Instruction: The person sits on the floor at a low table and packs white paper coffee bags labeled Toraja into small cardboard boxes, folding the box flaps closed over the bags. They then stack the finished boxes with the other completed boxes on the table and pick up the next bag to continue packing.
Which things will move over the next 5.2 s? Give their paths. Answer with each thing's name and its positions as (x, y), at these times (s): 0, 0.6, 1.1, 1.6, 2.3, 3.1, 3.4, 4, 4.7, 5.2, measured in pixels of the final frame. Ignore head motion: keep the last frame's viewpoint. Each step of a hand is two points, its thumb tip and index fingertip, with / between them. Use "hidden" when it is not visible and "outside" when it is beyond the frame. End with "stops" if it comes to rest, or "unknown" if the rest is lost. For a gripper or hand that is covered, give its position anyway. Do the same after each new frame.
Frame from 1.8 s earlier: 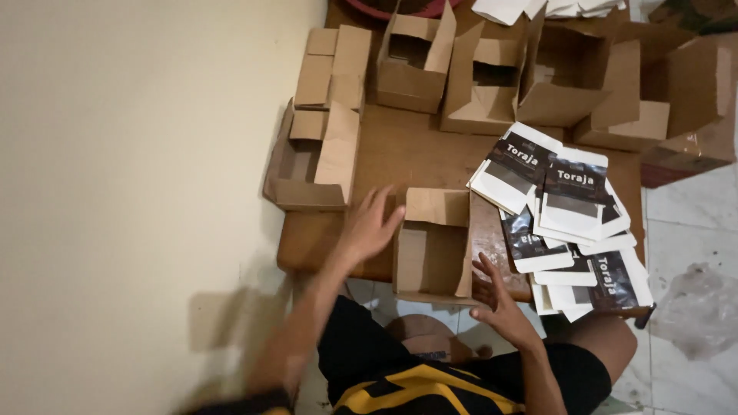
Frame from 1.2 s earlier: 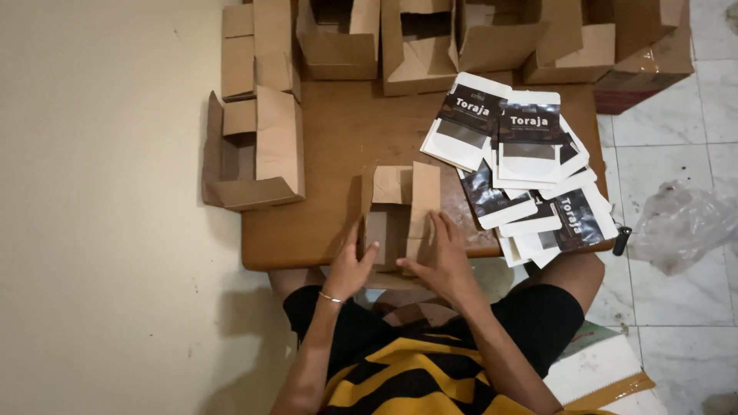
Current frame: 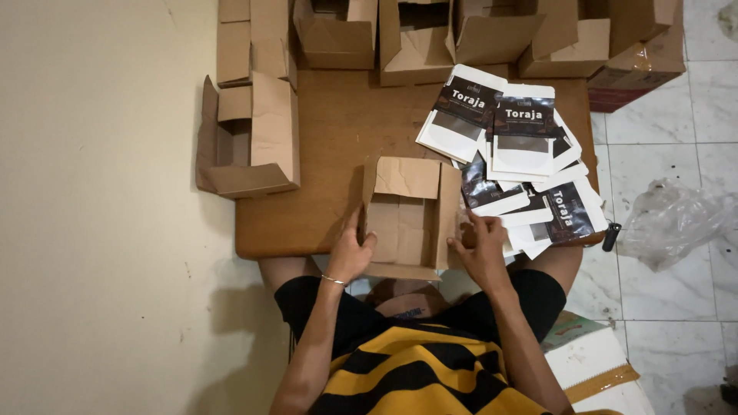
left hand: (374, 238)/(358, 211) (372, 240)/(356, 209) (364, 237)/(352, 217) (350, 237)/(354, 208) (364, 211)/(366, 188) (364, 195)/(369, 155) (369, 190)/(370, 156) stops
right hand: (448, 242)/(466, 214) (433, 253)/(446, 223) (432, 247)/(443, 211) (426, 246)/(440, 212) (428, 248)/(438, 213) (426, 253)/(434, 217) (426, 255)/(437, 216) (406, 282)/(440, 213) stops

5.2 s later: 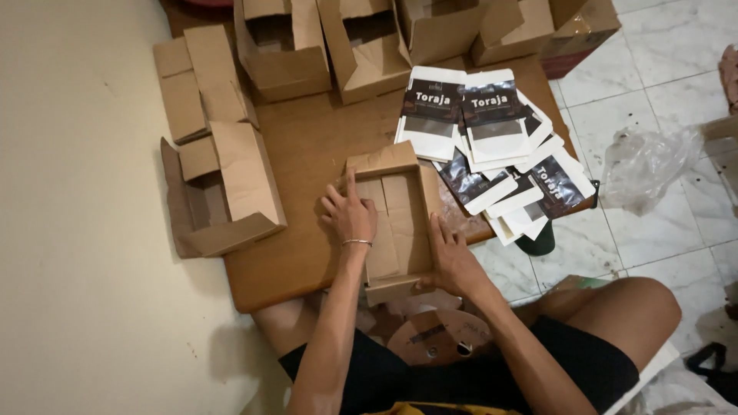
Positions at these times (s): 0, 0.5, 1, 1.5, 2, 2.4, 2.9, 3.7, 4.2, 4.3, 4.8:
small open cardboard box: (390, 221) (391, 225) (393, 226) (394, 223) (392, 225) (407, 223) (406, 223) (404, 220) (396, 219) stops
left hand: (363, 203)/(352, 169) (360, 204)/(352, 170) (352, 197)/(334, 164) (346, 202)/(334, 180) (344, 202)/(325, 184) (356, 197)/(334, 181) (347, 195)/(327, 184) stops
right hand: (417, 289)/(435, 215) (415, 290)/(433, 216) (420, 290)/(437, 218) (445, 284)/(446, 223) (456, 276)/(449, 225) (458, 276)/(460, 224) (469, 275)/(465, 224) (468, 271)/(454, 224) (460, 271)/(445, 222) (459, 271)/(445, 223) (453, 276)/(445, 227)

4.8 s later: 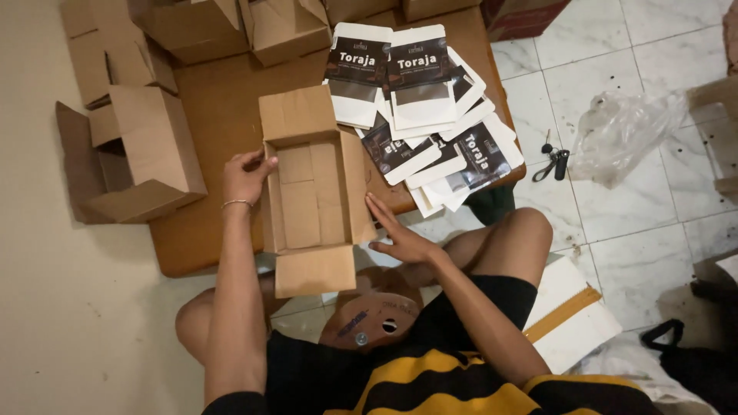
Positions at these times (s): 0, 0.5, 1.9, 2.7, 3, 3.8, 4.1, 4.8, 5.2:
left hand: (280, 164)/(263, 155) (281, 155)/(269, 150) (281, 149)/(271, 143) (279, 175)/(253, 152) (299, 223)/(272, 192) (415, 217)/(414, 187) (457, 173)/(444, 129) (453, 171)/(439, 134) (452, 170)/(438, 134)
right hand: (371, 248)/(364, 199) (368, 252)/(364, 200) (365, 250)/(359, 200) (363, 245)/(357, 197) (361, 241)/(361, 195) (495, 149)/(508, 133) (492, 139)/(506, 121) (490, 94)/(489, 91) (496, 94)/(492, 90)

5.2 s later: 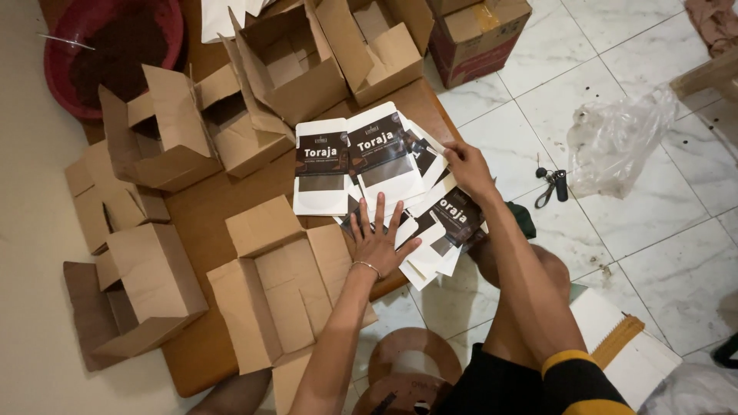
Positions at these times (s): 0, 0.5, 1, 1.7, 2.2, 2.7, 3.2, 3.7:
white and brown Toraja coffee bag: (431, 181) (434, 182) (444, 167) (457, 161) (458, 162) (484, 140) (519, 146) (442, 304)
left hand: (420, 238)/(401, 203) (420, 239)/(401, 203) (419, 239)/(401, 203) (420, 239)/(399, 202) (419, 239)/(398, 201) (417, 239)/(397, 202) (415, 235)/(395, 201) (427, 316)/(427, 318)
right hand: (446, 151)/(444, 146) (465, 138)/(459, 137) (461, 143)/(456, 139) (443, 164)/(443, 142) (458, 146)/(450, 120) (499, 127)/(505, 116) (558, 124)/(553, 127) (471, 273)/(461, 280)

